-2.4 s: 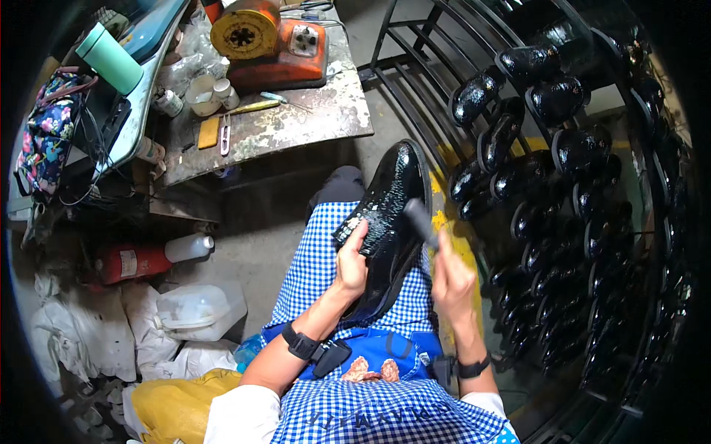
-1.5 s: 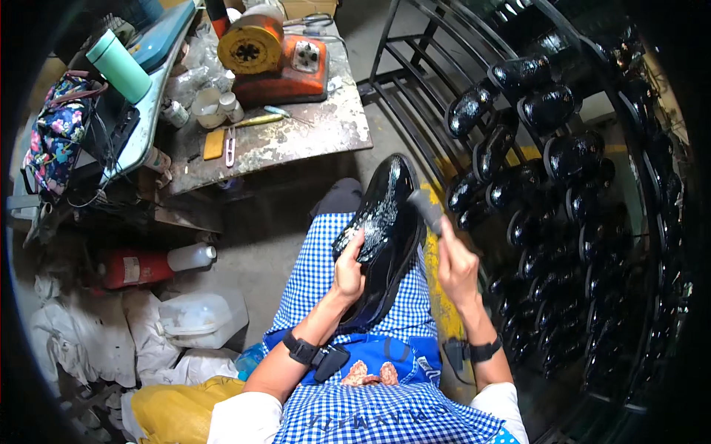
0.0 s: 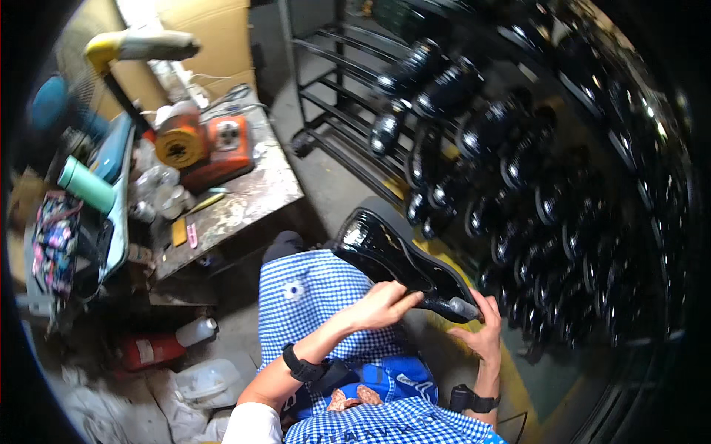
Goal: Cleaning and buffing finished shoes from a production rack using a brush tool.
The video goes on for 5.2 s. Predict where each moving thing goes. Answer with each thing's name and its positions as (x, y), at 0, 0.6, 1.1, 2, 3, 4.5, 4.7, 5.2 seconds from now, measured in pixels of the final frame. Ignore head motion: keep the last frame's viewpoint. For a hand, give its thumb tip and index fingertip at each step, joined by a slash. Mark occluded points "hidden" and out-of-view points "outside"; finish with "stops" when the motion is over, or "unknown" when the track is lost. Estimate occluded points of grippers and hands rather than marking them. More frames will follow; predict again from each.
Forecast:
small brush with grey head and wooden handle: (467, 311) (471, 328) (462, 285) (474, 311) (437, 297) (272, 93) (276, 99) (408, 229)
glossy black loafer: (402, 266) (466, 287) (463, 256) (457, 249) stops
glossy black loafer: hidden hidden hidden (482, 277) (362, 244) (226, 81) (224, 83) (287, 221)
left hand: (422, 296)/(402, 306) (359, 278)/(373, 259) (366, 280)/(380, 265) (367, 283)/(380, 269) (323, 220)/(317, 197) (306, 232)/(302, 213) (304, 232)/(301, 214) (235, 219)/(268, 210)
right hand: (451, 328)/(476, 292) (459, 321)/(462, 321) (465, 264)/(463, 276) (488, 298)/(477, 301) (421, 310)/(413, 291) (257, 81)/(249, 95) (265, 88)/(254, 104) (381, 252)/(379, 208)

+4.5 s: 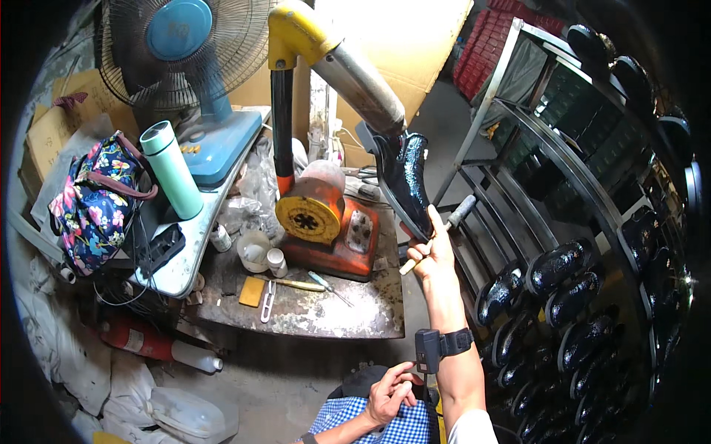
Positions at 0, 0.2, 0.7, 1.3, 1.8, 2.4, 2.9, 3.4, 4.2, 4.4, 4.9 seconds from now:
small brush with grey head and wooden handle: (442, 231) (442, 239) (483, 407) outside outside outside outside outside outside outside outside
glossy black loafer: (402, 183) (400, 185) (413, 385) (477, 441) outside (496, 433) (496, 433) hidden hidden hidden hidden
glossy black loafer: hidden hidden hidden hidden hidden outside outside outside (433, 439) (426, 440) (403, 442)
left hand: (406, 384)/(409, 364) (404, 383)/(406, 363) (344, 342)/(375, 342) (443, 405)/(444, 394) (440, 429)/(457, 414) (445, 435)/(467, 419) (453, 441)/(473, 426) (449, 434)/(467, 422) (397, 393)/(412, 392) (380, 399)/(388, 403) (341, 409)/(358, 395)
right hand: (433, 207)/(418, 216) (436, 219)/(418, 230) (454, 419)/(467, 378) outside outside outside outside outside outside outside outside/(461, 441)

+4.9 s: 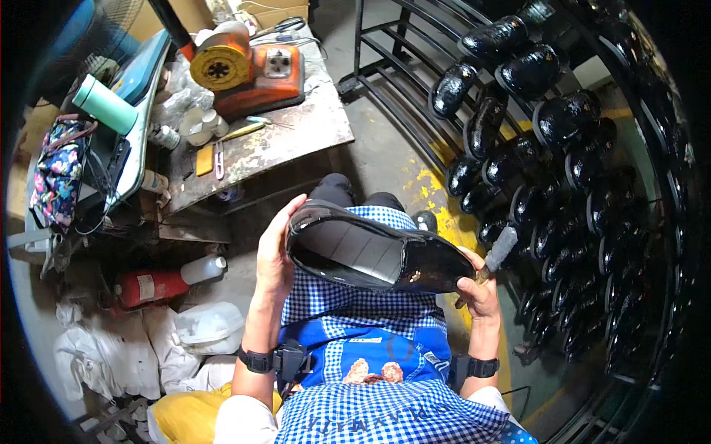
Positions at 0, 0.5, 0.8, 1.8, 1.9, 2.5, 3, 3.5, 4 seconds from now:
small brush with grey head and wooden handle: (488, 266) (498, 223) (455, 91) outside outside (470, 202) (500, 278) (520, 319) (492, 350)
glossy black loafer: (378, 251) (398, 173) (382, 66) outside outside (404, 140) (429, 255) (451, 297) (460, 296)
left hand: (282, 213)/(303, 197) (313, 211)/(313, 189) (342, 221)/(341, 201) (340, 221)/(339, 201) (340, 221)/(339, 200) (326, 221)/(326, 203) (344, 210)/(380, 205) (429, 290)/(426, 251) (442, 273)/(445, 248)
right hand: (459, 284)/(457, 250) (452, 220)/(468, 196) (412, 90)/(434, 72) outside outside (468, 187)/(454, 198) (480, 291)/(488, 259) (493, 331)/(508, 298) (484, 343)/(481, 338)

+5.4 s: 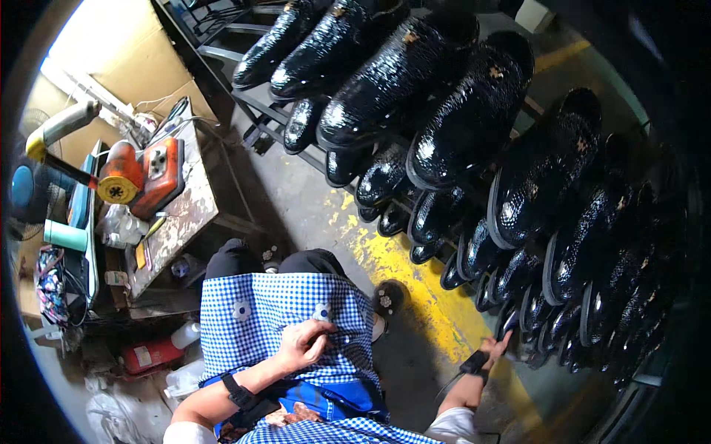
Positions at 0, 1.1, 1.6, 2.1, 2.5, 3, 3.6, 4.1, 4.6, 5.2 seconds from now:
small brush with grey head and wooden handle: (500, 344) (383, 350) (336, 325) (254, 189) (194, 129) (173, 114) (165, 118) (178, 113) (292, 216) (388, 341)
glossy black loafer: (507, 319) (327, 280) (245, 275) (224, 148) (175, 110) (160, 104) (146, 113) (154, 109) (251, 186) (284, 325)
left hand: (323, 337)/(330, 329) (201, 289)/(222, 273) (170, 287)/(187, 266) (219, 299)/(217, 284) (223, 298)/(220, 285) (225, 298)/(222, 285) (228, 296)/(226, 284) (227, 294)/(227, 282) (193, 287)/(205, 274) (197, 305)/(222, 296)
right hand: (512, 334)/(496, 333) (377, 345)/(371, 356) (318, 324)/(322, 321) (231, 181)/(247, 178) (174, 122)/(181, 126) (155, 106)/(160, 118) (146, 114)/(153, 119) (160, 115)/(168, 112) (290, 215)/(278, 219) (351, 364)/(378, 305)

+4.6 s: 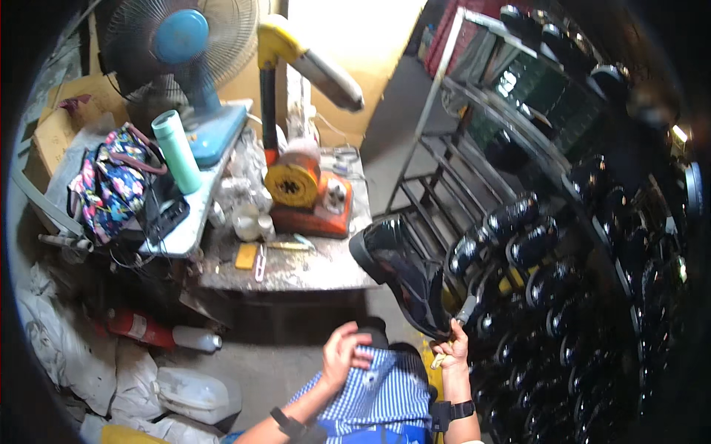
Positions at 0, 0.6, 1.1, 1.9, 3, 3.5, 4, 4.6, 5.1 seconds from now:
small brush with grey head and wooden handle: (459, 322) (484, 411) (476, 429) (442, 400) (449, 396) (437, 398) (447, 393) (421, 406) (490, 390)
glossy black loafer: (404, 275) (418, 391) (428, 414) (398, 397) stops
left hand: (354, 337)/(354, 327) (385, 359)/(396, 358) (407, 394)/(405, 372) (375, 406)/(364, 377) stops
right hand: (456, 320)/(445, 318) (456, 424)/(477, 391) (468, 431)/(486, 415) (441, 415)/(446, 399) (446, 410)/(450, 396) (443, 410)/(447, 395) (446, 406)/(450, 393) (433, 413)/(440, 398) (484, 396)/(498, 386)

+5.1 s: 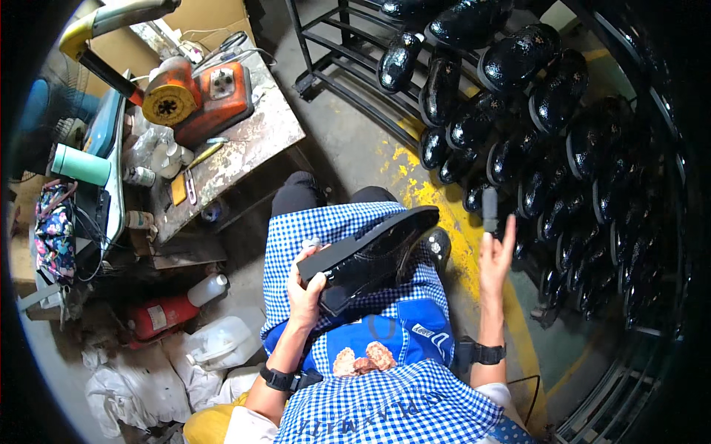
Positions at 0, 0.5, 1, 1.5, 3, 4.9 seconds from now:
small brush with grey head and wooden handle: (490, 224) (512, 266) (492, 352) (522, 312) (531, 324) (438, 284)
glossy black loafer: (367, 261) (408, 274) (499, 296) (528, 284) (527, 276) hidden
glossy black loafer: hidden hidden hidden hidden (543, 304) (367, 209)
left hand: (324, 275)/(313, 248) (319, 249)/(343, 249) (431, 253)/(430, 234) (403, 241)/(408, 236) (422, 256)/(429, 253) (370, 258)/(358, 220)
right hand: (485, 234)/(500, 217) (490, 287)/(493, 253) (492, 337)/(488, 339) (527, 296)/(519, 299) (539, 316)/(530, 304) (433, 267)/(414, 274)

